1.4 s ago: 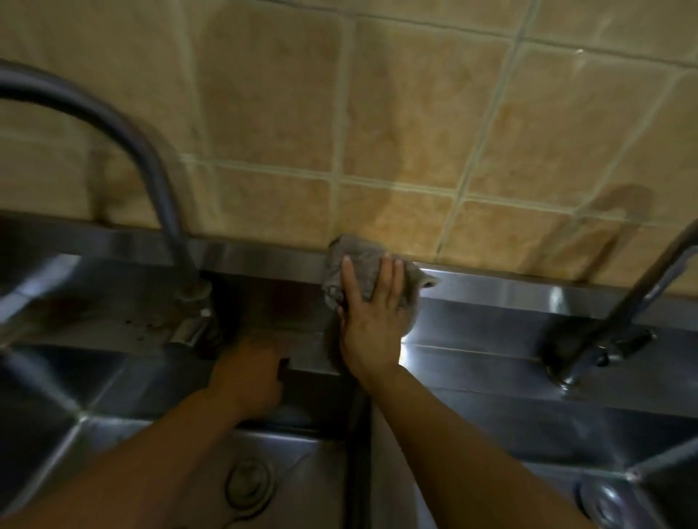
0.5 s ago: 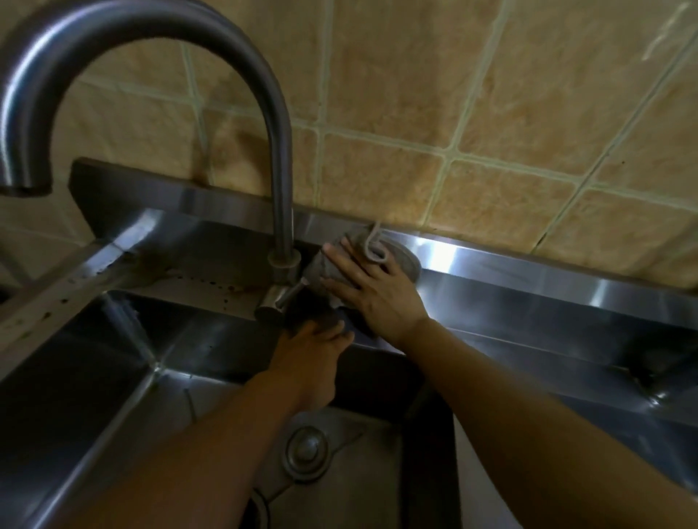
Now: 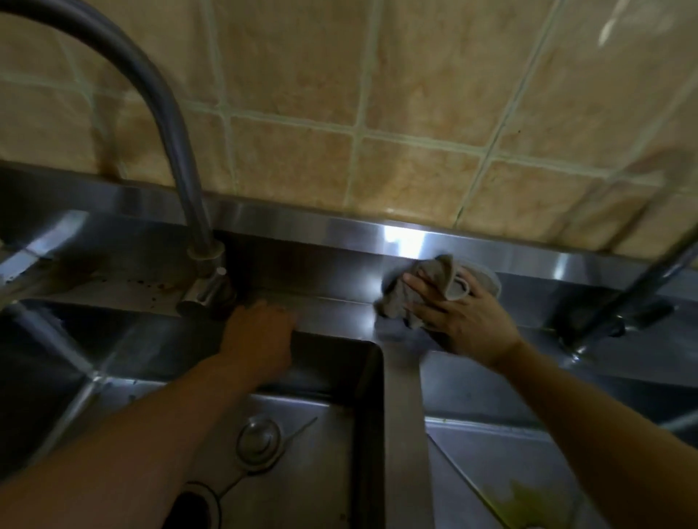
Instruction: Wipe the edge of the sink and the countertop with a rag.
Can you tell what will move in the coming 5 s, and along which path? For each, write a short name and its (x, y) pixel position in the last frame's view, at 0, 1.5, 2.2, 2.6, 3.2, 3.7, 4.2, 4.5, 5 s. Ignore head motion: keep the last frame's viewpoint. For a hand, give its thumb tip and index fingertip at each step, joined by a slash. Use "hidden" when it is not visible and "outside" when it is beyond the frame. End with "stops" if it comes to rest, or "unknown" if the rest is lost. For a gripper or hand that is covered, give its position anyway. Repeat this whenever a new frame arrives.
grey cleaning rag: (436, 289) (451, 338) (538, 361) (426, 354) (403, 430) (433, 427) (391, 468) (397, 488) (421, 517)
left hand: (286, 339)/(294, 320) (388, 345)/(388, 340) (414, 361)/(417, 344) (412, 364)/(417, 332) (407, 364)/(413, 330) (411, 440)/(412, 384) (408, 445)/(408, 392) (417, 443)/(409, 394) outside/(412, 466)
right hand: (436, 319)/(411, 295) (453, 335)/(451, 310) (550, 382)/(554, 364) (430, 383)/(423, 358) (400, 423)/(396, 411) (435, 436)/(420, 412) (393, 475)/(386, 464) (400, 485)/(391, 467) (423, 525)/(408, 502)

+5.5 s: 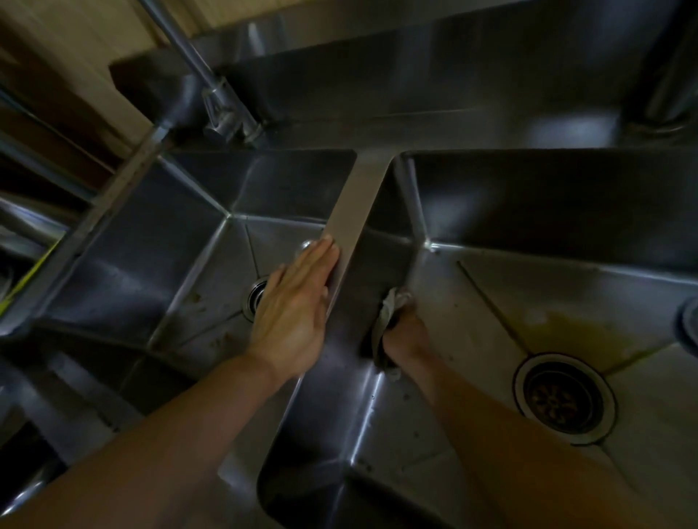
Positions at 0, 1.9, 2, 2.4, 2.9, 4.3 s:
grey cleaning rag: (388, 322) hidden (369, 384) (305, 418) (360, 429) (363, 326)
left hand: (318, 284)/(330, 239) (274, 366)/(283, 319) (274, 365)/(282, 318) (263, 389)/(271, 340) (260, 395)/(271, 344) (310, 324)/(315, 282)

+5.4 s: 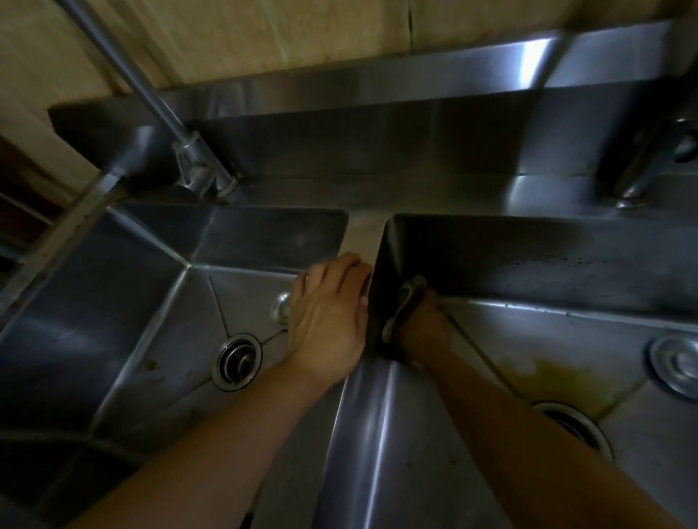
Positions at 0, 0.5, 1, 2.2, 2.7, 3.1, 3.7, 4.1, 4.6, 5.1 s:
grey cleaning rag: (402, 311) (396, 348) (381, 456) (482, 428) (542, 325) (475, 306) (414, 237) (459, 240) (505, 253) (480, 263)
left hand: (361, 297)/(366, 269) (362, 293)/(367, 267) (341, 339)/(354, 300) (370, 399)/(371, 326) (450, 303)/(441, 248) (396, 250)/(400, 201) (383, 223)/(396, 198) (389, 223)/(406, 199) (385, 226)/(402, 200) (388, 229)/(405, 197)
right hand: (404, 313)/(419, 294) (400, 346)/(399, 324) (379, 460)/(380, 434) (502, 425)/(474, 386) (559, 318)/(562, 292) (488, 304)/(497, 283) (408, 234)/(420, 227) (480, 232)/(474, 236) (533, 244)/(540, 248) (488, 256)/(483, 256)

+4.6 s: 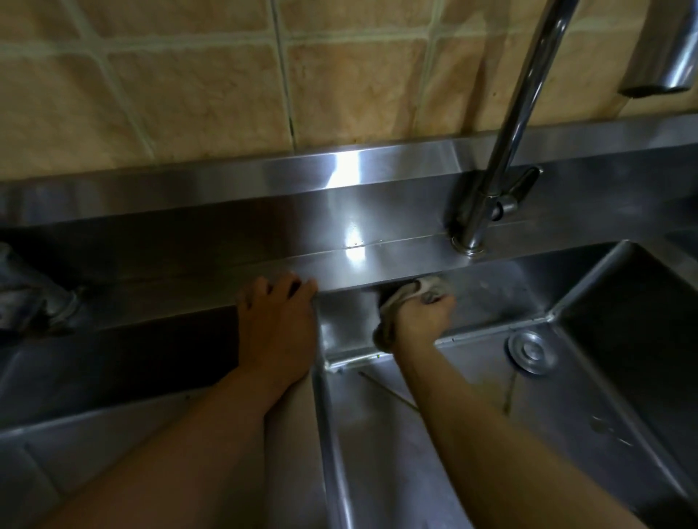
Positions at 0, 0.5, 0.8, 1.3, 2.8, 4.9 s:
grey cleaning rag: (406, 305) (386, 319) (429, 311) (349, 341) (384, 357) (411, 347)
right hand: (425, 293)/(429, 294) (391, 311)/(387, 312) (423, 301)/(435, 301) (359, 329)/(359, 329) (385, 343)/(398, 345) (405, 339)/(411, 336)

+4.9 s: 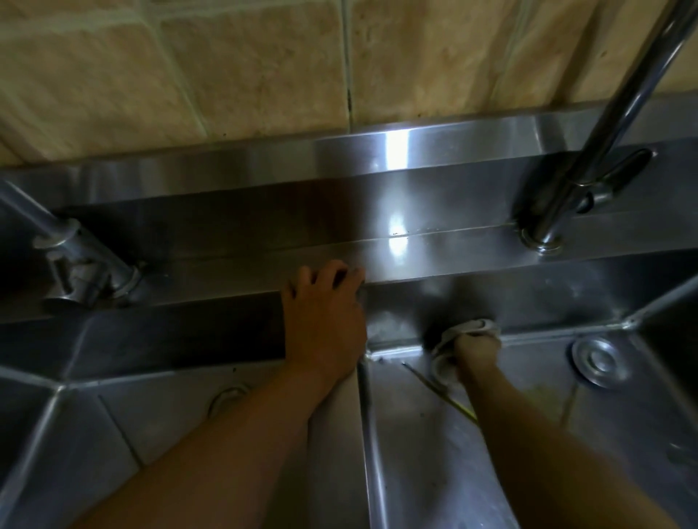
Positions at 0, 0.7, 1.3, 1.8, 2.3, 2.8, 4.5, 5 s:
grey cleaning rag: (458, 344) (506, 367) (551, 311) (608, 282) (583, 279) (641, 294) (504, 337) (570, 327)
left hand: (352, 299)/(356, 267) (364, 309)/(376, 274) (535, 293)/(542, 248) (514, 294)/(531, 249) (503, 302)/(529, 264) (508, 309)/(533, 265) (517, 302)/(530, 257) (517, 305)/(529, 261)
right hand: (453, 335)/(459, 331) (517, 359)/(501, 356) (555, 308)/(556, 303) (633, 266)/(624, 270) (590, 277)/(603, 284) (662, 280)/(663, 289) (527, 317)/(527, 324) (569, 318)/(586, 322)

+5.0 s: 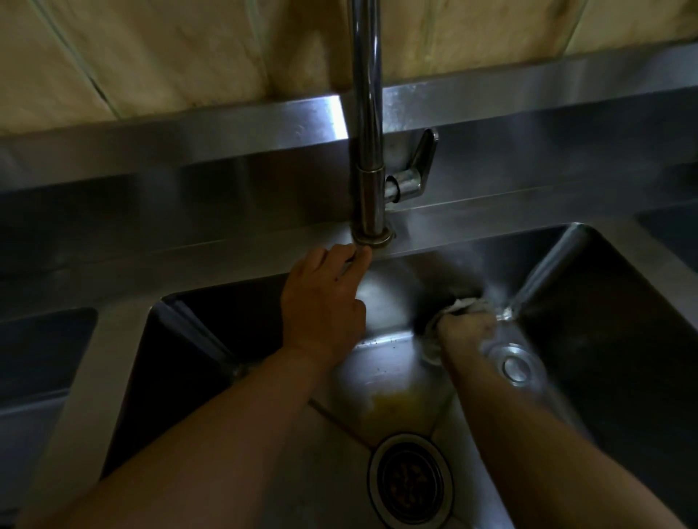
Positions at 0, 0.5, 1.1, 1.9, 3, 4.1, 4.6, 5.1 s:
grey cleaning rag: (453, 322) (444, 347) (430, 397) (401, 413) (407, 463) (640, 451) (659, 414) (585, 290)
left hand: (345, 305)/(359, 257) (348, 318)/(364, 253) (324, 424)/(332, 364) (301, 466)/(298, 426) (296, 514)/(303, 472) (667, 433)/(628, 378) (671, 407)/(654, 376) (572, 277)/(570, 268)
right hand: (448, 313)/(470, 315) (453, 322)/(463, 321) (418, 414)/(406, 391) (379, 439)/(364, 421) (411, 467)/(383, 452) outside outside outside

